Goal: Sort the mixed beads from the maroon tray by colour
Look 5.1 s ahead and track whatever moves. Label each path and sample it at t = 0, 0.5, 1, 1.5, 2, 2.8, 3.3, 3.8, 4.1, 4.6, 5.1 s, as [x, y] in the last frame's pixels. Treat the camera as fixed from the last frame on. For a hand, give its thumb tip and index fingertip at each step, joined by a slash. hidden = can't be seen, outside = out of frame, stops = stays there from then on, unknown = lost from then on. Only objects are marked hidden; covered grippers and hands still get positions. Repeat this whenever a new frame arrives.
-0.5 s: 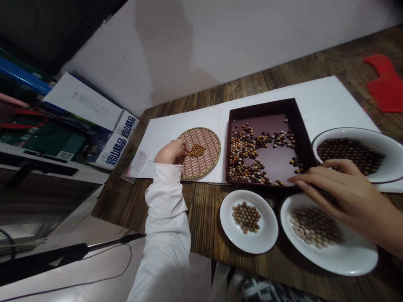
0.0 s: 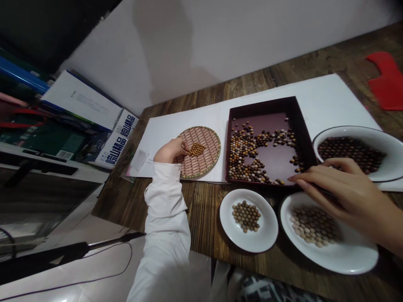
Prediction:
left hand: [185, 154]/[188, 152] [184, 158]/[184, 158] [186, 159]/[187, 160] [186, 158]/[186, 159] [187, 158]/[187, 159] [186, 157]/[188, 152] [187, 157]/[189, 152] [191, 157]/[193, 152] [192, 156]/[195, 151] [190, 159]/[188, 161] [195, 159]/[193, 161]

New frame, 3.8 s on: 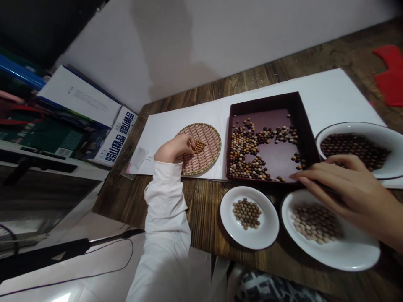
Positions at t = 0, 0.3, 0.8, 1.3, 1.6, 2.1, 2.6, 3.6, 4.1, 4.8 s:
left hand: [191, 154]/[193, 149] [192, 154]/[195, 148] [190, 156]/[188, 158] [195, 156]/[193, 158] [225, 140]/[226, 143] [256, 149]/[261, 142] [251, 153]/[256, 152] [271, 159]/[270, 157] [297, 181]/[290, 183] [293, 183]/[291, 182]
right hand: [304, 182]/[294, 179] [305, 183]/[295, 179] [303, 183]/[294, 179] [303, 183]/[294, 179] [303, 182]/[294, 178] [303, 179]/[295, 178] [301, 180]/[294, 180] [301, 178]/[293, 177] [304, 181]/[283, 173] [306, 183]/[290, 179]

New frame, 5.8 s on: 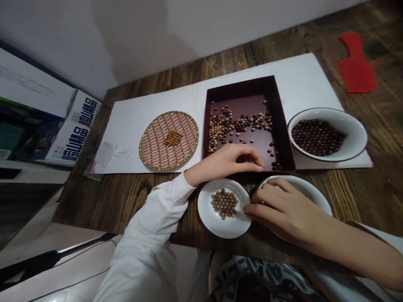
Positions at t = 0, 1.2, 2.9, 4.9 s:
pale beige bead: [244, 211] [244, 206] hidden [281, 202]

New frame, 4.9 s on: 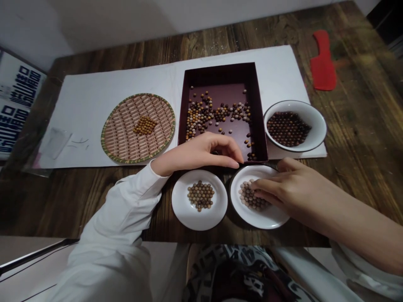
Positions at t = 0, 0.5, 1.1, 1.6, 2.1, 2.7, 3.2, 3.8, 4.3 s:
golden-brown bead: hidden hidden hidden hidden hidden hidden [233, 161] [136, 127] [141, 137]
left hand: [241, 167]/[241, 165] [241, 166]/[242, 165] [241, 166]/[241, 164] [241, 168]/[241, 167] [240, 170]/[238, 164] [239, 172]/[240, 162] [236, 165]/[233, 157] [132, 127]/[135, 126] [140, 138]/[140, 136]

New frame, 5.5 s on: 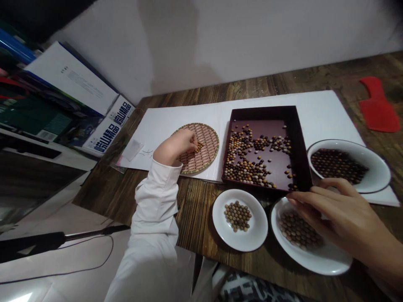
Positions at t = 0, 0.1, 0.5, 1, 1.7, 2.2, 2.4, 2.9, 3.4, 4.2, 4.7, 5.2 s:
pale beige bead: hidden hidden hidden hidden [300, 195] [303, 197] [298, 200] [299, 211] [305, 213] hidden hidden hidden
left hand: [193, 148]/[195, 149] [196, 150]/[198, 150] [220, 153]/[218, 155] [260, 176]/[261, 169] [317, 200]/[304, 186] [301, 184]/[300, 158] [289, 174]/[290, 161] [287, 172]/[286, 165] [290, 175]/[287, 169] stops
right hand: [295, 201]/[292, 199] [295, 200]/[290, 199] [293, 201]/[290, 200] [294, 199]/[288, 195] [300, 198]/[299, 192] [306, 200]/[304, 198] [304, 202]/[302, 198] [304, 210]/[301, 212] [307, 207]/[318, 221] [309, 207]/[329, 230] [311, 206]/[326, 227] [308, 214]/[319, 233]

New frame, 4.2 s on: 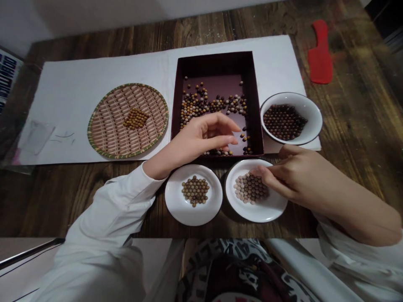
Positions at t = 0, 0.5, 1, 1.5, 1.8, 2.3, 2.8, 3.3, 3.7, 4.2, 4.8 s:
pale beige bead: hidden hidden hidden hidden hidden hidden [243, 162] [243, 171] [239, 176] stops
left hand: [239, 139]/[239, 133] [239, 141]/[239, 134] [239, 141]/[240, 135] [239, 142]/[239, 135] [236, 143]/[239, 130] [237, 158]/[251, 119] [237, 151]/[259, 126] [241, 148]/[250, 131] [240, 148]/[249, 134] stops
right hand: [259, 168]/[273, 183] [260, 167]/[271, 181] [257, 176]/[265, 189] [252, 175]/[257, 185] [257, 167]/[261, 175] [235, 157]/[238, 156] [247, 163]/[245, 161] [247, 168]/[247, 170] [243, 174]/[243, 176] stops

